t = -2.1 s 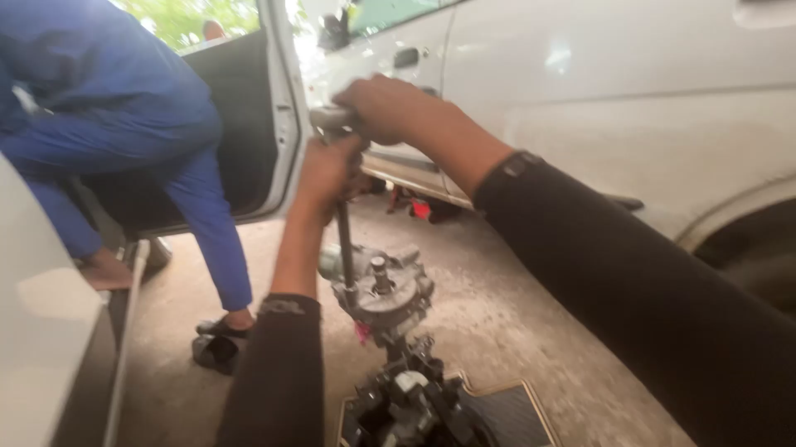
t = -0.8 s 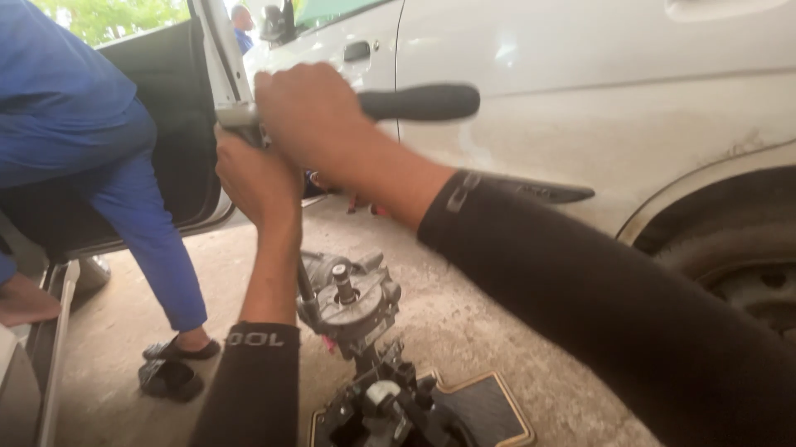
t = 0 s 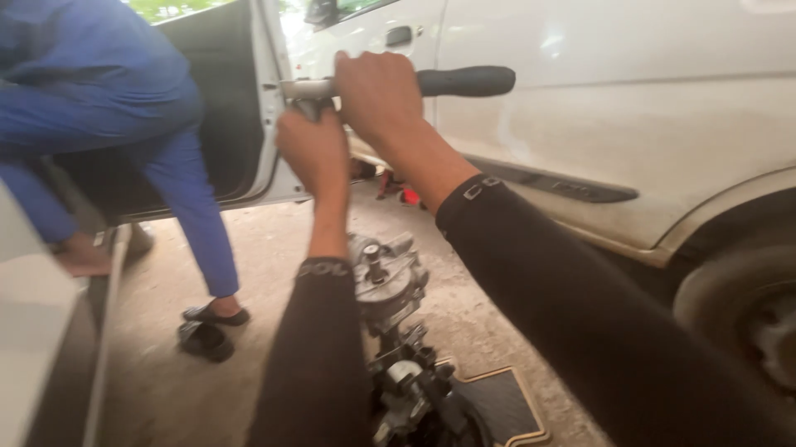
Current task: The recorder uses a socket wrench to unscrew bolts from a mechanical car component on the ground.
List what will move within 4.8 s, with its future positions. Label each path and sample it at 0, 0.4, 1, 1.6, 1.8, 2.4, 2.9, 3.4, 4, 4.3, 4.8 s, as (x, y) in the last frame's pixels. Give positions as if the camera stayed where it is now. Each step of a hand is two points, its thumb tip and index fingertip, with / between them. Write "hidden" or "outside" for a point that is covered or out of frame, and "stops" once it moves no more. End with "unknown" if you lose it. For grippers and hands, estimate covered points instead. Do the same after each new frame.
ratchet socket wrench with black grip and long extension bar: (311, 89) (299, 92) (319, 89) (336, 96) (337, 98) (344, 95) (336, 94) (333, 98) (344, 93) (306, 101) (310, 104)
left hand: (325, 107)/(316, 115) (321, 102)/(322, 111) (328, 107)/(323, 119) (352, 114)/(352, 132) (362, 126)/(352, 143) (363, 116)/(358, 137) (356, 115)/(355, 132) (358, 122)/(356, 136) (367, 119)/(365, 136) (328, 110)/(297, 116) (334, 117)/(346, 130)
right hand: (346, 101)/(349, 88) (340, 86)/(341, 83) (362, 93)/(363, 94) (375, 102)/(380, 96) (373, 109)/(372, 98) (381, 107)/(382, 96) (371, 104)/(373, 84) (370, 107)/(346, 66) (361, 106)/(356, 85) (353, 103)/(343, 78) (346, 103)/(333, 88)

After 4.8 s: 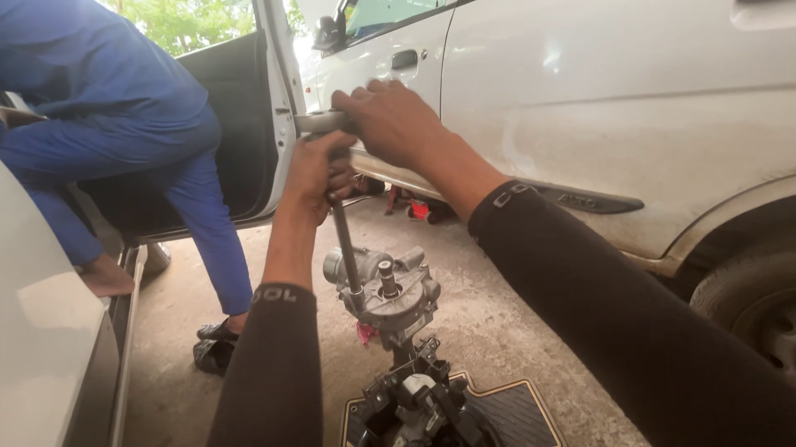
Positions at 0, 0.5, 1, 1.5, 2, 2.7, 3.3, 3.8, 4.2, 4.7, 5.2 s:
ratchet socket wrench with black grip and long extension bar: (323, 123) (339, 117) (342, 120) (331, 123) (328, 122) (322, 126) (312, 124) (360, 86) (367, 104) (374, 104) (376, 104)
left hand: (345, 135)/(356, 146) (360, 131)/(358, 137) (364, 137)/(365, 146) (359, 140)/(365, 150) (362, 141)/(357, 152) (357, 145)/(356, 167) (344, 141)/(345, 165) (385, 99)/(391, 117) (393, 114)/(398, 136) (392, 119)/(398, 132) (394, 121)/(400, 131)
right hand: (356, 122)/(344, 108) (365, 123)/(347, 104) (379, 120)/(352, 108) (361, 116)/(349, 93) (340, 144)/(293, 103) (343, 144)/(332, 123) (326, 141)/(320, 123) (373, 95)/(375, 82) (380, 114)/(381, 101) (389, 93)/(399, 76) (395, 102)/(398, 82)

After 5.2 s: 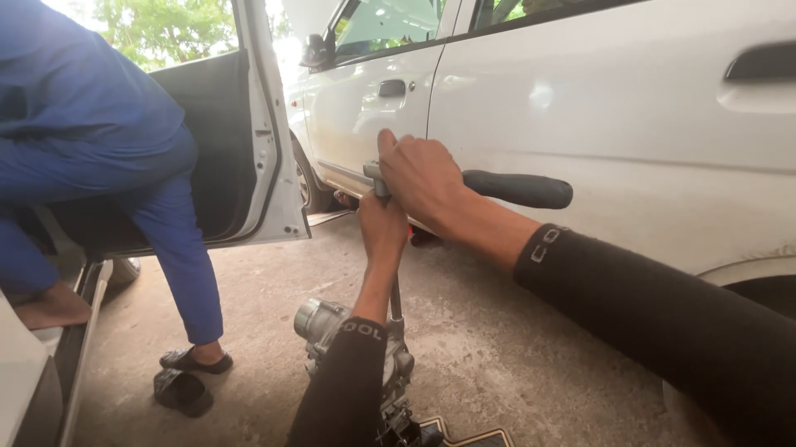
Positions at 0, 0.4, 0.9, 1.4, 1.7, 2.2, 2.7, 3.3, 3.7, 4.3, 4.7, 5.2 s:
ratchet socket wrench with black grip and long extension bar: (376, 171) (378, 174) (379, 178) (385, 172) (396, 175) (389, 174) stops
left hand: (394, 190)/(399, 197) (401, 183)/(402, 198) (405, 196)/(392, 198) (409, 196)/(403, 203) (411, 191)/(411, 211) (404, 190)/(408, 215) (409, 192)/(413, 219) (416, 204)/(408, 211) (408, 199)/(412, 228) (405, 209)/(405, 219) (410, 199)/(412, 224) (405, 202)/(404, 223)
right hand: (396, 174)/(401, 153) (398, 181)/(405, 179) (385, 185)/(391, 151) (409, 181)/(407, 179) (414, 187)/(402, 178) (396, 187)/(390, 171) (394, 181)/(398, 172) (403, 190)/(408, 179) (405, 197)/(394, 182) (393, 193)/(405, 180) (400, 191)/(394, 178) (405, 202)/(392, 179)

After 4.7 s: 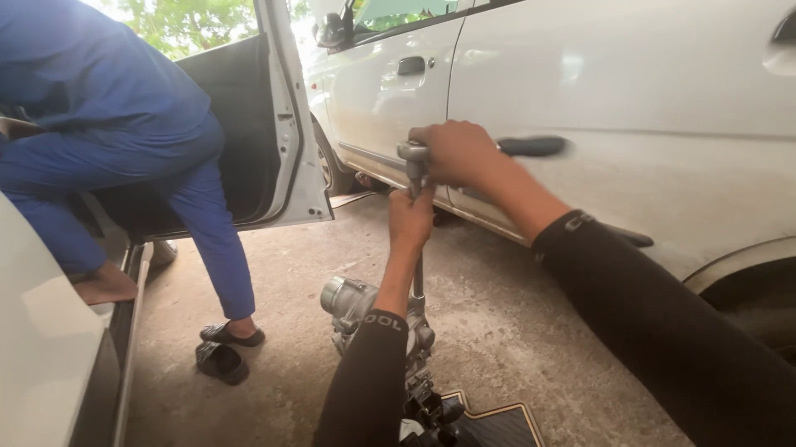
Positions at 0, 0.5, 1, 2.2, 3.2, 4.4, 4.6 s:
left hand: (432, 180)/(434, 205) (427, 182)/(427, 205) (430, 178)/(428, 211) (434, 172)/(434, 195) (421, 181)/(429, 209) (430, 190)/(433, 224) (427, 191)/(430, 202)
right hand: (423, 171)/(416, 158) (427, 182)/(414, 159) (428, 181)/(416, 151) (443, 164)/(449, 141) (430, 167)/(435, 145) (431, 168)/(431, 158) (424, 173)/(436, 144)

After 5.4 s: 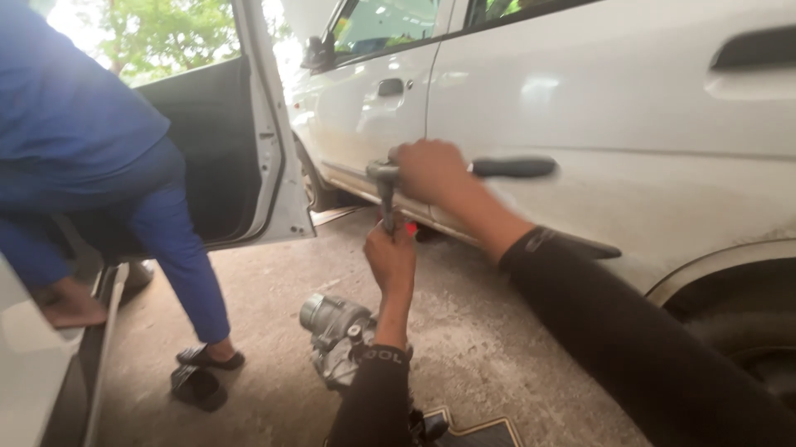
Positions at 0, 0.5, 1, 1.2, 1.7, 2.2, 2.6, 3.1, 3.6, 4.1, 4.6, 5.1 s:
ratchet socket wrench with black grip and long extension bar: (384, 171) (373, 179) (389, 173) (381, 165) (382, 171) (385, 170) (384, 173) (392, 172) (406, 176) (396, 177) (380, 175) (375, 178)
left hand: (400, 209)/(405, 233) (397, 209)/(402, 249) (406, 210)/(411, 237) (407, 207)/(402, 224) (399, 209)/(407, 239) (404, 181)/(388, 185) (396, 189)/(400, 204) (407, 185)/(409, 200) (419, 190)/(421, 205) (415, 187)/(415, 202) (403, 191)/(403, 208) (406, 194)/(407, 218)
right hand: (398, 186)/(394, 177) (393, 193)/(384, 179) (405, 188)/(402, 172) (399, 202)/(409, 156) (400, 184)/(387, 174) (403, 191)/(405, 164) (379, 191)/(370, 162) (390, 189)/(381, 161) (386, 194)/(404, 172) (381, 189)/(398, 175) (370, 187)/(387, 175) (377, 190)/(391, 184)

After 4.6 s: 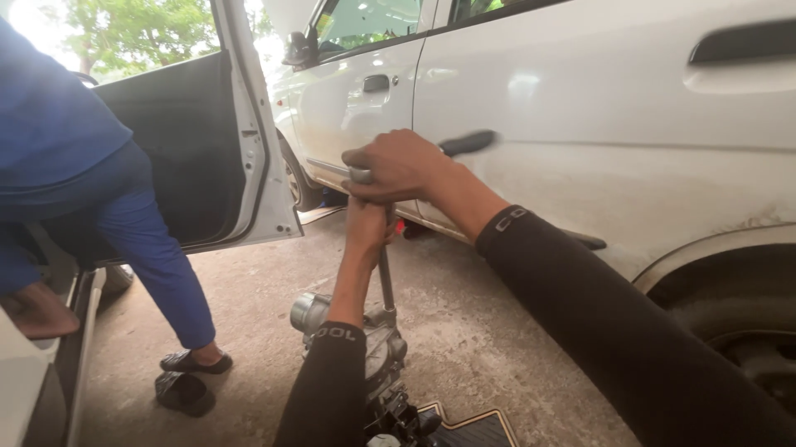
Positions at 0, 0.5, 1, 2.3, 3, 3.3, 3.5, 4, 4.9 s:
left hand: (385, 190)/(387, 207) (388, 193)/(390, 218) (393, 190)/(394, 214) (405, 197)/(392, 208) (383, 194)/(389, 208) (394, 190)/(385, 202) (392, 190)/(376, 194) (400, 191)/(390, 198) (391, 195)/(397, 214)
right hand: (350, 187)/(367, 175) (358, 190)/(372, 183) (364, 185)/(379, 177) (368, 181)/(376, 177) (363, 186)/(368, 175) (353, 188)/(366, 182) (364, 179)/(372, 174) (369, 175)/(377, 173) (339, 190)/(362, 185)

